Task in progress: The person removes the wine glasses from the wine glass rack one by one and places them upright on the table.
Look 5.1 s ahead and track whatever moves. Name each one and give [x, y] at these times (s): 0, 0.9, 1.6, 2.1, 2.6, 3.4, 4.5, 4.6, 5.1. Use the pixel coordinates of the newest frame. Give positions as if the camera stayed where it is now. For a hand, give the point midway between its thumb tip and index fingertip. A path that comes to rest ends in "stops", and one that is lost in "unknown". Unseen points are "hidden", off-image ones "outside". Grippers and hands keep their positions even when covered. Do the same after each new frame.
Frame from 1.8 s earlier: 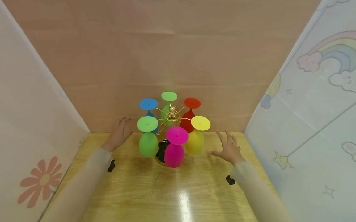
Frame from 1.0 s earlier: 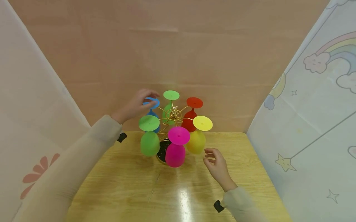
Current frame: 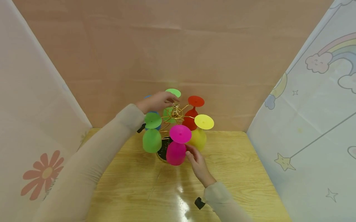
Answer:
right hand: [188, 149] [181, 154] [182, 151] [182, 149] [180, 147] [178, 147] [176, 153] [176, 154] [178, 158]

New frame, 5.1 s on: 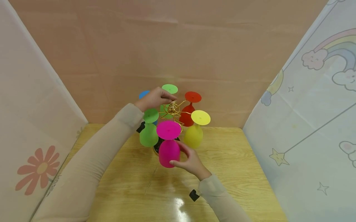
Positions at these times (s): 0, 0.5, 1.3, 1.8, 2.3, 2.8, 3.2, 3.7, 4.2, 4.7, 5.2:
magenta plastic wine glass: [169, 146] [172, 153] [176, 156] [177, 156] [175, 156] [175, 158] stops
left hand: [176, 101] [176, 101] [177, 100] [177, 100] [169, 102] [155, 125] [151, 147] [161, 156] [166, 157] [163, 160] [162, 162]
right hand: [173, 153] [177, 159] [182, 161] [184, 160] [184, 160] [185, 161] [185, 162] [183, 162] [182, 161] [180, 161] [179, 162]

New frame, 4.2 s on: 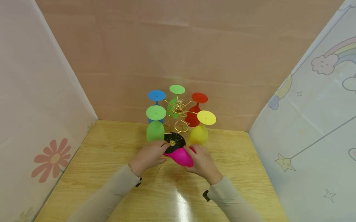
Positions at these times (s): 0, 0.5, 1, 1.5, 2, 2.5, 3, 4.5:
magenta plastic wine glass: [179, 156] [178, 156] [178, 157] [177, 158] [175, 157] [170, 153] [161, 153] [127, 129]
left hand: [171, 154] [168, 157] [166, 159] [165, 160] [163, 160] [158, 158] [149, 160] [130, 137]
right hand: [187, 159] [185, 159] [184, 160] [183, 160] [181, 161] [185, 152] [198, 134] [192, 98]

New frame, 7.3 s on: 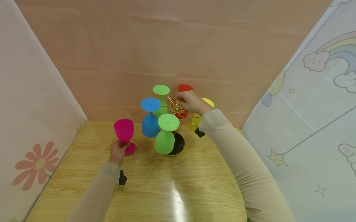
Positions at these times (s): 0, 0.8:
green plastic wine glass: [166, 136] [173, 142]

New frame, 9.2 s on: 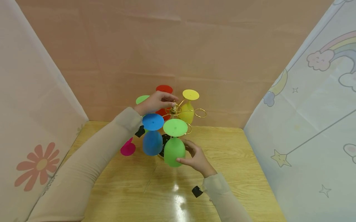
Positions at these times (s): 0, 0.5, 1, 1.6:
green plastic wine glass: [175, 145] [174, 150] [174, 154] [176, 158]
right hand: [179, 150] [178, 155] [179, 159] [182, 162]

